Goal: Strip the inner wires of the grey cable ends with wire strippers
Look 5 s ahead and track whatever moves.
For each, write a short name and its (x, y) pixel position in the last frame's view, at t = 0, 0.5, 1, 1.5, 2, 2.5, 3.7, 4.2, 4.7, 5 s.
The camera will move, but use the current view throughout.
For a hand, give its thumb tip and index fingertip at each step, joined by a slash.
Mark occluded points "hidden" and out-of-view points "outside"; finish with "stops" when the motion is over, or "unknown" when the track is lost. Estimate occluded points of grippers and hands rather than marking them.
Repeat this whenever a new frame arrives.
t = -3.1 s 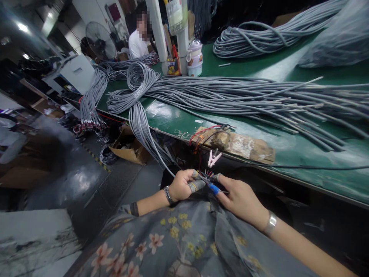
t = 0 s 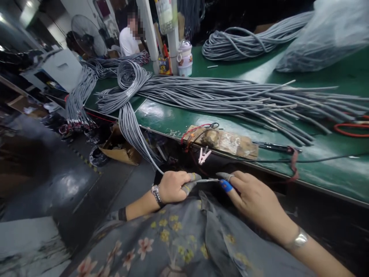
grey cable: (160, 171) (157, 175) (158, 175) (158, 174) (166, 176) (160, 174) (160, 173) (163, 173) (160, 171) (163, 171)
small thin metal blade: hidden (211, 181) (208, 182) (209, 180) (210, 178) (211, 176) (207, 179) (209, 189) (213, 205) hidden
left hand: (192, 185)/(197, 181) (188, 185)/(193, 182) (189, 184)/(190, 186) (193, 186)/(193, 188) (199, 197)/(195, 197) (197, 178)/(192, 182) (196, 174)/(191, 176) (200, 181)/(194, 184) (198, 179)/(190, 181) (200, 189)/(191, 187)
right hand: (223, 182)/(226, 190) (218, 181)/(225, 189) (213, 182)/(221, 190) (209, 183)/(212, 195) (224, 171)/(220, 176) (218, 179)/(222, 189) (207, 181)/(212, 187) (203, 179)/(205, 185) (211, 185)/(202, 181) (200, 186)/(207, 195)

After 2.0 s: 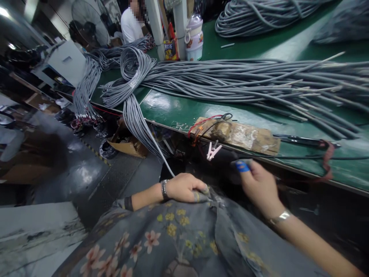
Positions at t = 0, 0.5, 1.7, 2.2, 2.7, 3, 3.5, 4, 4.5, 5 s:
grey cable: (171, 172) (164, 170) (164, 169) (168, 169) (164, 167) (167, 167) (165, 165) (171, 165) (170, 164) (168, 163)
small thin metal blade: (218, 175) (219, 173) (215, 175) (218, 186) (221, 204) hidden hidden hidden hidden hidden
left hand: (206, 193)/(201, 193) (205, 175)/(198, 177) (203, 170)/(198, 172) (208, 178)/(200, 180) (205, 177)/(196, 177) (206, 187)/(198, 184) (197, 177)/(194, 178) (206, 195)/(199, 190) (204, 189)/(202, 187) (199, 187)/(198, 185)
right hand: (235, 168)/(230, 173) (227, 176)/(232, 186) (215, 178)/(221, 183) (211, 176)/(213, 182) (220, 183)/(210, 179) (207, 183)/(215, 192) (218, 180)/(214, 172) (205, 183)/(214, 192) (215, 184)/(224, 191) (218, 160)/(226, 170)

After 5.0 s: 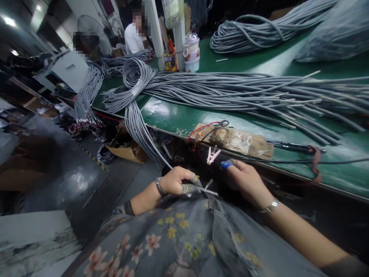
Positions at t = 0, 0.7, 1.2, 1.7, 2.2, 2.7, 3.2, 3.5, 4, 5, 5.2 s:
grey cable: (170, 166) (170, 160) (171, 161) (168, 162) (171, 161) (171, 163) (169, 168) (162, 168) stops
small thin metal blade: hidden hidden hidden hidden hidden hidden (224, 170) (222, 175) (210, 180) stops
left hand: (200, 190)/(199, 188) (208, 169)/(203, 167) (207, 173)/(202, 173) (203, 175)/(200, 172) (210, 171)/(203, 168) (207, 179)/(203, 178) (206, 188)/(199, 185) (201, 182)/(190, 182) (196, 181)/(187, 184) (198, 183)/(186, 183) (198, 184)/(186, 184)
right hand: (218, 164)/(225, 174) (216, 147)/(212, 159) (221, 149)/(213, 161) (216, 148)/(210, 159) (215, 148)/(209, 157) (223, 153)/(210, 164) (203, 173)/(212, 179) (218, 175)/(225, 180) (219, 180)/(230, 187) stops

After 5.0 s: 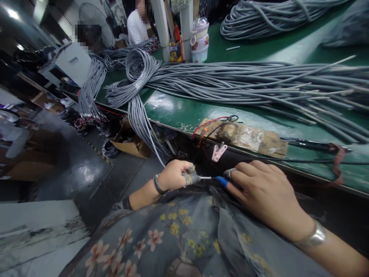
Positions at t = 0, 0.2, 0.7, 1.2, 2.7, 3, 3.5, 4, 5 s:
black wire strippers with red strap: (314, 145) (314, 145) (314, 145) (314, 145) (314, 145) (314, 145) (279, 160) (219, 170) (217, 176)
grey cable: (163, 165) (163, 165) (167, 163) (166, 164) (172, 166) (168, 162) (166, 160) (167, 164) (170, 168)
small thin metal blade: (214, 178) (213, 179) (216, 185) (219, 191) hidden hidden hidden hidden hidden
left hand: (202, 180)/(189, 180) (202, 181)/(189, 180) (207, 186)/(193, 183) (209, 183)/(193, 180) (202, 179)/(203, 177) (203, 170)/(199, 172) (202, 162)/(195, 165) (209, 167)/(199, 170) (212, 175)/(201, 176)
right hand: (223, 175)/(235, 185) (223, 176)/(234, 186) (216, 178)/(226, 189) (223, 178)/(216, 179) (213, 182)/(218, 190) (299, 146)/(303, 152) (277, 159)/(285, 171) (225, 174)/(231, 182) (215, 176)/(224, 184)

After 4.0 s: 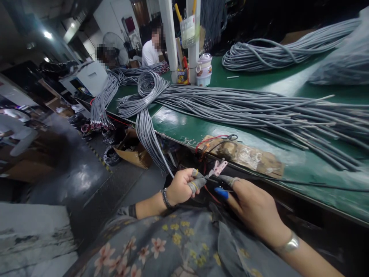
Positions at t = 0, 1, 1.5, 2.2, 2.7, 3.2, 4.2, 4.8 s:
black wire strippers with red strap: (220, 184) (218, 190) (218, 191) (216, 189) (219, 189) (222, 189) (218, 186) (222, 184)
grey cable: (171, 174) (173, 178) (175, 177) (175, 178) (176, 178) (178, 177) (176, 173) (175, 175)
left hand: (211, 180)/(201, 183) (213, 189)/(203, 189) (215, 191)/(206, 191) (216, 192)/(204, 191) (214, 190)/(209, 188) (218, 189)/(209, 189) (210, 180)/(201, 185) (212, 182)/(203, 184)
right hand: (226, 188)/(232, 198) (216, 190)/(225, 200) (216, 189)/(219, 202) (213, 190)/(215, 198) (218, 185)/(220, 187) (216, 181)/(220, 187) (218, 187)/(218, 196) (221, 188)/(225, 196)

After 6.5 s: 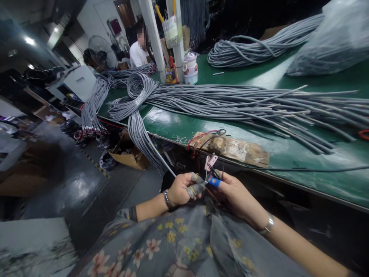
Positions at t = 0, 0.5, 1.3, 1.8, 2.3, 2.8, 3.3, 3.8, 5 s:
black wire strippers with red strap: (212, 187) (211, 179) (210, 181) (211, 183) (211, 185) (210, 187) (209, 187) (210, 185) hidden
grey cable: (174, 174) (169, 173) (168, 173) (168, 173) (169, 173) (170, 176) (171, 176) (171, 175) (175, 182)
left hand: (209, 186)/(201, 188) (199, 176)/(193, 181) (198, 177)/(193, 181) (198, 177)/(194, 182) (204, 181)/(196, 185) (206, 186)/(198, 188) (208, 190)/(200, 189) (211, 187)/(197, 188) (185, 127)/(184, 124)
right hand: (206, 177)/(208, 181) (211, 184)/(214, 186) (209, 185)/(211, 188) (215, 186)/(224, 195) (211, 187)/(214, 194) (209, 188)/(212, 195) (209, 189)/(213, 197) (210, 188)/(217, 196) unknown

